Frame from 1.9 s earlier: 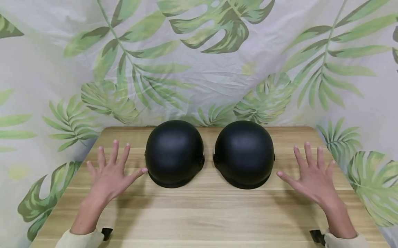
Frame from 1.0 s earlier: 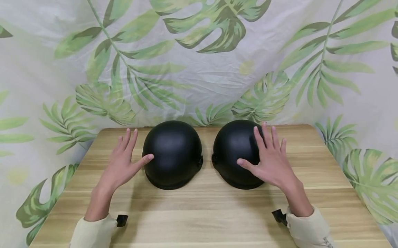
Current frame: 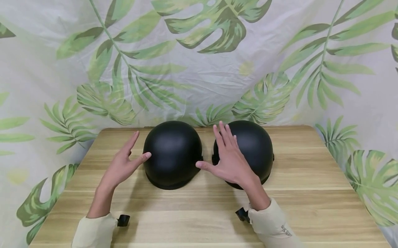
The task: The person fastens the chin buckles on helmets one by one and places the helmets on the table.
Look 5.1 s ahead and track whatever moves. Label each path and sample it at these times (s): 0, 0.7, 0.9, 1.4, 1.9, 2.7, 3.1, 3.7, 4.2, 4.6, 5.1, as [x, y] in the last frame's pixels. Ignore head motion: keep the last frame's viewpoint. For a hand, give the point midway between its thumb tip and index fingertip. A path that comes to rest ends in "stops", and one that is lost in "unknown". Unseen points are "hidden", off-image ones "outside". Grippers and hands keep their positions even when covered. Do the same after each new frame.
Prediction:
black helmet: [173, 155] [173, 155] [173, 155] [173, 155] [173, 155] [167, 157] [167, 157] [164, 154] [165, 152] [165, 150] [162, 150]
right hand: [199, 144] [185, 141] [185, 142] [186, 143] [188, 143] [180, 148] [181, 148] [183, 147] [183, 143] stops

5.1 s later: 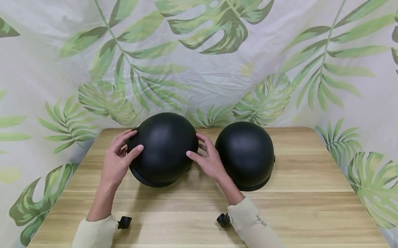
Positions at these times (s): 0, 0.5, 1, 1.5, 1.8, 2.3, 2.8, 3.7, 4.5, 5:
black helmet: [163, 149] [163, 148] [166, 148] [167, 148] [165, 148] [164, 149] [165, 149] [166, 148] [168, 150] [173, 152]
left hand: [134, 138] [128, 136] [129, 134] [132, 135] [132, 132] [138, 132] [146, 137] [164, 149] [144, 141] [135, 141]
right hand: [185, 142] [185, 142] [186, 142] [186, 142] [183, 145] [182, 145] [181, 144] [181, 143] [185, 141] [194, 139]

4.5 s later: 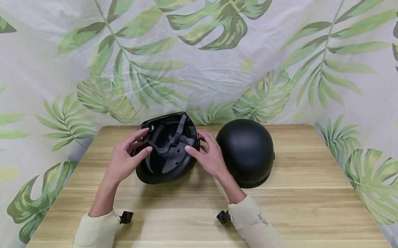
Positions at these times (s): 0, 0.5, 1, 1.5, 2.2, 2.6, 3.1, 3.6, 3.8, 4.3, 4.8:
black helmet: [167, 147] [172, 149] [168, 150] [162, 149] [159, 149] stops
left hand: [144, 139] [134, 138] [131, 139] [126, 136] [122, 139] [122, 138] [118, 136] [113, 137] [114, 137] [117, 134] [113, 133]
right hand: [185, 138] [193, 136] [194, 139] [189, 143] [186, 146] [185, 148] [186, 142] [158, 136] [149, 135] [141, 136] [136, 140]

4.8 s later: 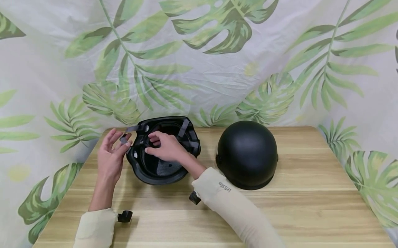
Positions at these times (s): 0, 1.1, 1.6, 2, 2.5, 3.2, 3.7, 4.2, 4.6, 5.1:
left hand: [118, 135] [111, 138] [117, 135] [116, 133] [113, 134] [116, 131] [139, 135] [141, 132] [143, 129] [147, 134]
right hand: [141, 142] [145, 158] [146, 165] [146, 165] [147, 163] [157, 140] [165, 143] [163, 148] [162, 148] [171, 133]

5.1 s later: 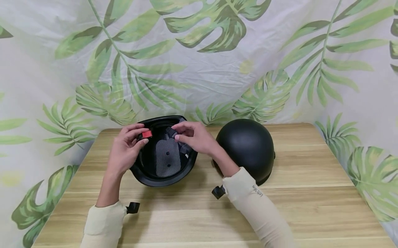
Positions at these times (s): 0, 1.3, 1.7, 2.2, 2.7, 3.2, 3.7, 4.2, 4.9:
black helmet: [164, 151] [165, 155] [166, 158] stops
left hand: [142, 135] [154, 140] [153, 139] [153, 141] stops
right hand: [167, 133] [168, 140] [169, 137] [167, 137] [166, 140] stops

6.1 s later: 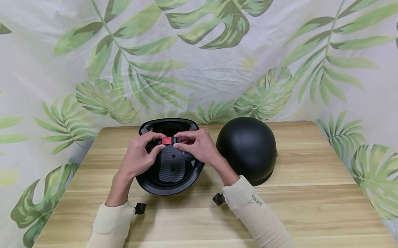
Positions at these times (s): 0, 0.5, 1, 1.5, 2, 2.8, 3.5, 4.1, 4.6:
left hand: [159, 142] [160, 144] [160, 146] [160, 149] [160, 149] [143, 140] [138, 136] [137, 138] [131, 136]
right hand: [168, 141] [169, 142] [169, 145] [168, 148] [167, 148] [187, 141] [189, 142] [190, 141] [188, 145]

